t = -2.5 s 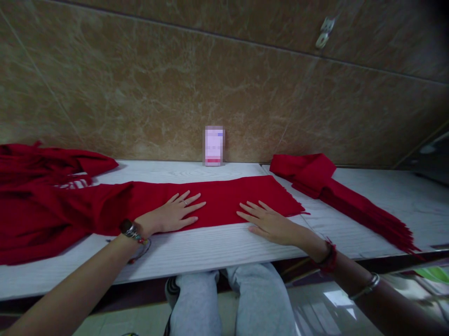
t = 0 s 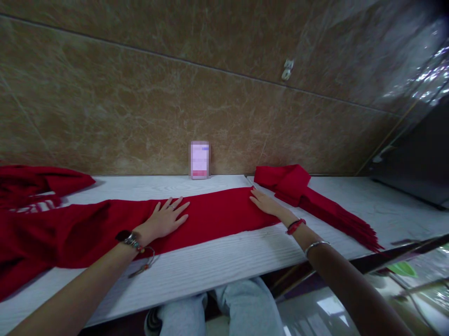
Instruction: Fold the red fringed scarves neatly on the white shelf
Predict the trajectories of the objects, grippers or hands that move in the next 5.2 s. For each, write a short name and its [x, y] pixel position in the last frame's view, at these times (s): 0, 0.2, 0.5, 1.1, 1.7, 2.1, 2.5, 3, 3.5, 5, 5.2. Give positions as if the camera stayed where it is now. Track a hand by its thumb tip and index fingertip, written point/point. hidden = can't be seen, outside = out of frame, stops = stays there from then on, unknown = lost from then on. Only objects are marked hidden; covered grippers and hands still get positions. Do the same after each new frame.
long red fringed scarf: [144, 220] [148, 228] [145, 224] [161, 221] [153, 223] [152, 225] [150, 226] [151, 226] [149, 226] [138, 222] [144, 232]
left hand: [186, 216]/[188, 204] [196, 207]/[200, 199] [247, 183]/[245, 184] [253, 186]/[254, 184] [244, 205]/[240, 195] [244, 204]/[237, 193] [244, 203]/[238, 193] [236, 204]/[231, 193] [235, 205]/[231, 193] [198, 211]/[194, 200] [180, 202]/[177, 191]
right hand: [250, 198]/[247, 191] [257, 194]/[254, 190] [262, 193]/[261, 191] [263, 196]/[258, 193] [249, 207]/[247, 195] [248, 207]/[249, 192] [249, 215]/[247, 201] [243, 212]/[242, 198] [243, 215]/[243, 200] [211, 216]/[211, 204] [192, 215]/[192, 199]

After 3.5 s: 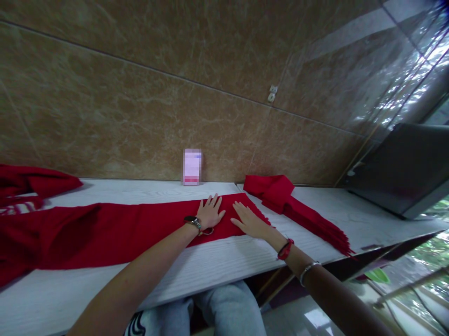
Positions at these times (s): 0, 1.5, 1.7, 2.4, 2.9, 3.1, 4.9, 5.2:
long red fringed scarf: [138, 231] [127, 226] [132, 236] [137, 234] [137, 236] [138, 235] [133, 233] [134, 232]
left hand: [225, 211]/[222, 199] [188, 216]/[185, 205] [171, 207]/[168, 196] [116, 206]/[120, 198] [67, 215]/[64, 213] [50, 201]/[49, 203] [5, 195]/[27, 191] outside
right hand: [231, 220]/[232, 206] [201, 222]/[201, 209] [183, 220]/[184, 205] unknown

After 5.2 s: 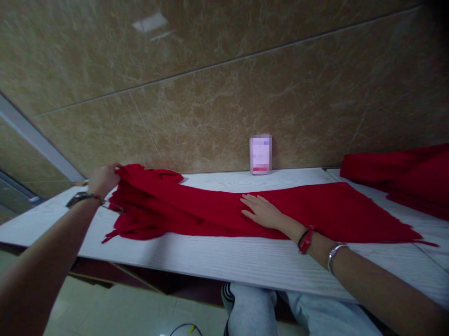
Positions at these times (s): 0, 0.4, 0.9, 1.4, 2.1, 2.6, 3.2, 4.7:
left hand: [119, 175]/[123, 170] [110, 187]/[111, 185] [133, 194]/[138, 195] [189, 232]/[192, 225] [179, 217]/[186, 219] [194, 222]/[195, 219] [214, 208]/[214, 197] [232, 204]/[232, 194]
right hand: [243, 212]/[240, 200] [243, 212]/[241, 200] [243, 212]/[240, 200] [244, 212]/[241, 200] [243, 212]/[240, 201] [242, 212]/[238, 201] [241, 217]/[236, 203] [279, 202]/[279, 191]

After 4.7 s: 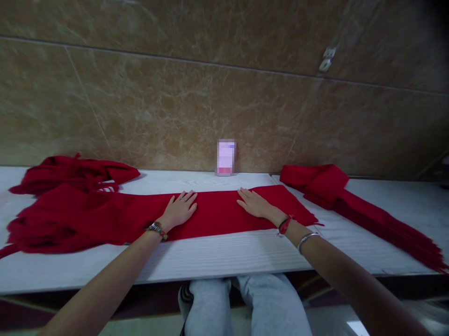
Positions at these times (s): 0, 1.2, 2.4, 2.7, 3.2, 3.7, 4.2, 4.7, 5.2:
long red fringed scarf: [175, 217] [183, 211] [174, 214] [175, 212] [173, 212] [177, 212] [174, 212] [172, 213] [172, 217]
right hand: [238, 202]/[238, 192] [271, 204]/[267, 194] [267, 200]/[263, 192] [278, 195]/[277, 187] [274, 194]/[272, 187] [249, 212]/[244, 196] [287, 207]/[281, 197] [236, 227]/[228, 212] [228, 231]/[219, 217]

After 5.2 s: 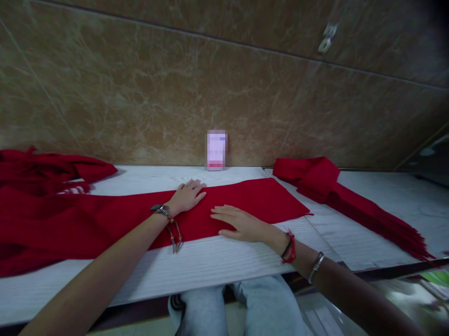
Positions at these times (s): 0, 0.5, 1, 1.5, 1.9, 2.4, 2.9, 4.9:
long red fringed scarf: [154, 220] [156, 223] [160, 213] [155, 221] [154, 222] [155, 221] [156, 219] [205, 199]
left hand: [204, 193]/[205, 186] [207, 202]/[211, 188] [211, 211]/[215, 196] [200, 190]/[200, 187] [206, 190]/[202, 191] [204, 188]/[206, 189] [210, 179]/[210, 176] [269, 175]/[272, 173]
right hand: [219, 234]/[209, 218] [225, 218]/[216, 204] [273, 196]/[269, 187] [225, 236]/[216, 228] [223, 231]/[210, 228] [219, 229]/[219, 232] [221, 222]/[220, 226] [304, 207]/[287, 195]

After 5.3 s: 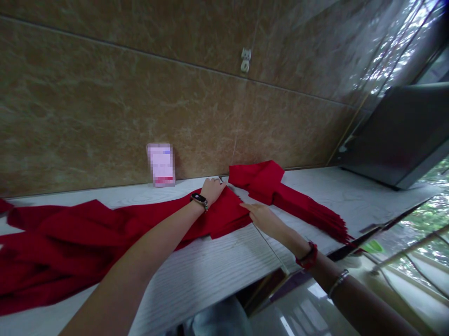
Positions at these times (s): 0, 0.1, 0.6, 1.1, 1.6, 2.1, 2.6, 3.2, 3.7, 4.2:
long red fringed scarf: [144, 224] [143, 224] [143, 224] [139, 228] [141, 232] stops
left hand: [221, 186]/[223, 185] [222, 185]/[226, 183] [199, 236]/[210, 220] [195, 225]/[213, 213] [217, 243]/[217, 220] [208, 242]/[214, 216] [220, 217]/[215, 203] [230, 211]/[219, 195] [225, 213]/[216, 200] [220, 209]/[214, 198]
right hand: [253, 212]/[238, 204] [253, 212]/[237, 204] [250, 214]/[237, 208] [256, 209]/[239, 199] [252, 221]/[237, 215] [251, 219]/[235, 211] [242, 208]/[233, 202] [235, 183]/[230, 176] [232, 186]/[226, 180] [231, 198]/[228, 190]

